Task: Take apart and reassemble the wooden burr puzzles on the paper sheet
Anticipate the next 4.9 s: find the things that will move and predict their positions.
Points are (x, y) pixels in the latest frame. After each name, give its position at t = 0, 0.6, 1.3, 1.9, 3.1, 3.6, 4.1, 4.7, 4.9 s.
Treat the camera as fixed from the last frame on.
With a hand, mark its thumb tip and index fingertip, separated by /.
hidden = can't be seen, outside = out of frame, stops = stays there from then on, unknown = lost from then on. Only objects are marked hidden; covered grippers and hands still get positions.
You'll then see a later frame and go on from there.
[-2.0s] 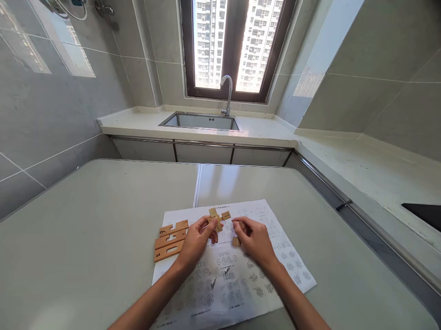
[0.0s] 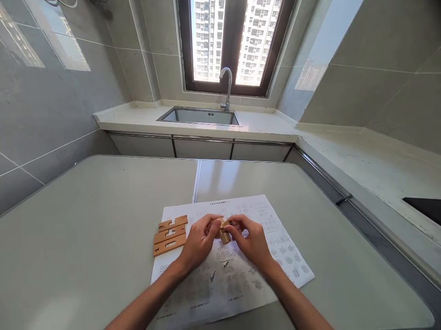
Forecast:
small light wooden burr puzzle: (225, 230) (224, 226) (227, 227) (248, 202) (263, 202) stops
notched wooden slat: (173, 223) (173, 223) (173, 223) (173, 223) (173, 223) (174, 227) (185, 241) (209, 264) (209, 265)
notched wooden slat: (170, 234) (170, 234) (170, 234) (170, 234) (170, 234) (172, 241) (181, 267) (205, 304) (204, 327)
wooden slat with closed slot: (170, 245) (170, 245) (170, 245) (170, 245) (170, 245) (172, 249) (183, 268) (208, 297) (207, 321)
left hand: (222, 221)/(224, 223) (233, 237)/(228, 217) (235, 241)/(231, 215) (228, 229)/(225, 214) (232, 243)/(232, 244) (180, 257)/(181, 222) (189, 271)/(186, 235) (199, 268)/(193, 265) (201, 270)/(192, 270)
right hand: (227, 226)/(228, 225) (235, 216)/(232, 218) (232, 219)/(232, 236) (253, 203)/(251, 210) (241, 212)/(244, 218) (238, 267)/(239, 272) (260, 288)/(257, 288) (245, 295)/(245, 291) (225, 309)/(223, 296)

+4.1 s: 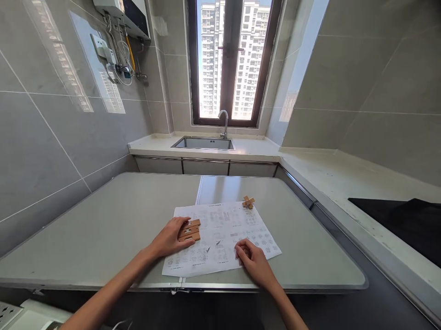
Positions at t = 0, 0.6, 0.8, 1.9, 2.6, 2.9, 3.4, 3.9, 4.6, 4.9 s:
notched wooden slat: (191, 224) (207, 240) (207, 240) (204, 233) (214, 244) (216, 243) stops
notched wooden slat: (189, 231) (202, 249) (200, 253) stops
wooden slat with closed slot: (189, 238) (204, 258) (203, 264) (205, 263) (218, 238) (226, 234) stops
left hand: (193, 240)/(192, 220) (199, 240)/(196, 240) (201, 242)/(195, 243) (198, 236)/(200, 236) (205, 245)/(206, 260) (209, 246)/(209, 259) (213, 250)/(213, 268) (212, 249)/(212, 265) (213, 249)/(215, 261) (214, 250)/(216, 262)
right hand: (236, 244)/(236, 252) (227, 252)/(229, 254) (215, 260)/(214, 255) (207, 268)/(210, 260) (222, 244)/(219, 245) (227, 242)/(225, 235) (228, 244)/(226, 230) (229, 246)/(226, 229) (230, 246)/(228, 232) (230, 245)/(230, 233)

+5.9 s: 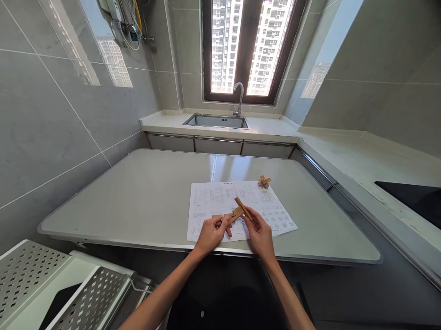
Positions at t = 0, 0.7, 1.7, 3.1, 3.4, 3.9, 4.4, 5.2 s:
wooden slat with closed slot: (244, 208) (241, 210) (240, 211) (233, 214) stops
left hand: (230, 217)/(232, 230) (229, 217)/(230, 229) (228, 217)/(230, 229) (234, 219)/(233, 239) stops
right hand: (245, 217)/(243, 208) (243, 220)/(241, 208) (241, 222)/(239, 207) (240, 222)/(236, 210) (241, 221)/(237, 209) (241, 220)/(236, 211) stops

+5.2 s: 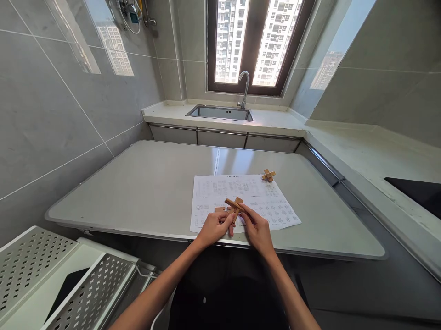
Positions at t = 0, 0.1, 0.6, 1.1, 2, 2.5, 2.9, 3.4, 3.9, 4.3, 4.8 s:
notched wooden slat: (236, 207) (236, 207) (227, 199) (229, 201) (232, 211) (232, 212) (232, 212) (234, 211) (237, 212) (250, 205) (280, 193)
notched wooden slat: (224, 211) (224, 211) (224, 211) (232, 215) (237, 201) (237, 205) (236, 206) (237, 208) (238, 212) (250, 205) (280, 193)
wooden slat with closed slot: (236, 206) (237, 205) (227, 197) (229, 201) (238, 210) (239, 210) (239, 210) (241, 208) (239, 210) (250, 205) (280, 191)
left hand: (237, 214)/(236, 229) (236, 213)/(235, 227) (225, 204)/(229, 209) (225, 205)/(228, 205) (234, 213)/(238, 211) (233, 215)/(238, 212) (233, 215)/(238, 213) (233, 215)/(233, 208) (234, 215)/(230, 210) (234, 213)/(230, 208) (231, 216)/(232, 215)
right hand: (243, 213)/(238, 204) (243, 214)/(240, 202) (234, 219)/(231, 206) (237, 216)/(233, 211) (244, 207)/(247, 206) (244, 205)/(249, 207) (241, 208)/(248, 211) (241, 211)/(249, 215) (240, 212)/(243, 216) (256, 207)/(259, 210) (281, 195)/(288, 195)

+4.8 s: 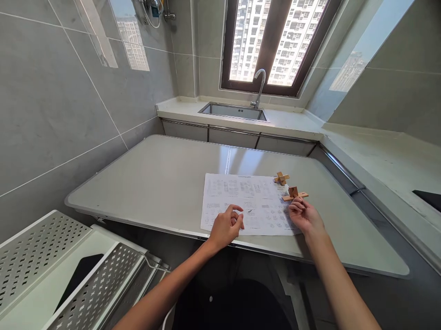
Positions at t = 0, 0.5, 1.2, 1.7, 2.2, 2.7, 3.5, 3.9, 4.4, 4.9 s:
left hand: (243, 215)/(244, 215) (244, 216)/(245, 218) (219, 201)/(218, 203) (213, 197)/(213, 200) stops
right hand: (295, 198)/(303, 199) (292, 196)/(298, 197) (271, 211)/(270, 213) stops

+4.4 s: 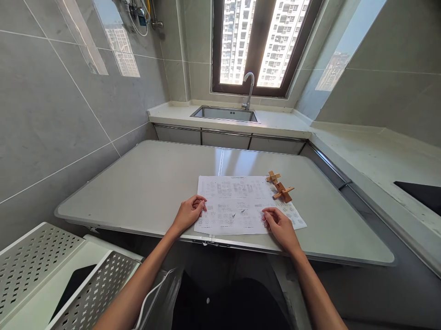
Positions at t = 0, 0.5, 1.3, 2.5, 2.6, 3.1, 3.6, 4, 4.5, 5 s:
small light wooden burr puzzle: (274, 178) (274, 178) (274, 178) (270, 178) (269, 178) (240, 198) (233, 203) (235, 202) (237, 204) (237, 198)
left hand: (206, 201)/(207, 204) (206, 202)/(207, 204) (206, 202)/(207, 205) (205, 204)/(206, 207) (206, 204)/(206, 207) (212, 203)/(212, 202) (242, 204)/(242, 209) (244, 209)/(239, 194) (247, 217)/(243, 191) (246, 207)/(242, 193)
right hand: (264, 211)/(262, 214) (264, 211)/(262, 213) (259, 206)/(259, 208) (265, 174)/(266, 174) (265, 174)/(266, 174) (247, 193)/(246, 199) (240, 209)/(244, 208) (237, 209)/(242, 205) (238, 213)/(237, 208) (239, 204)/(240, 199)

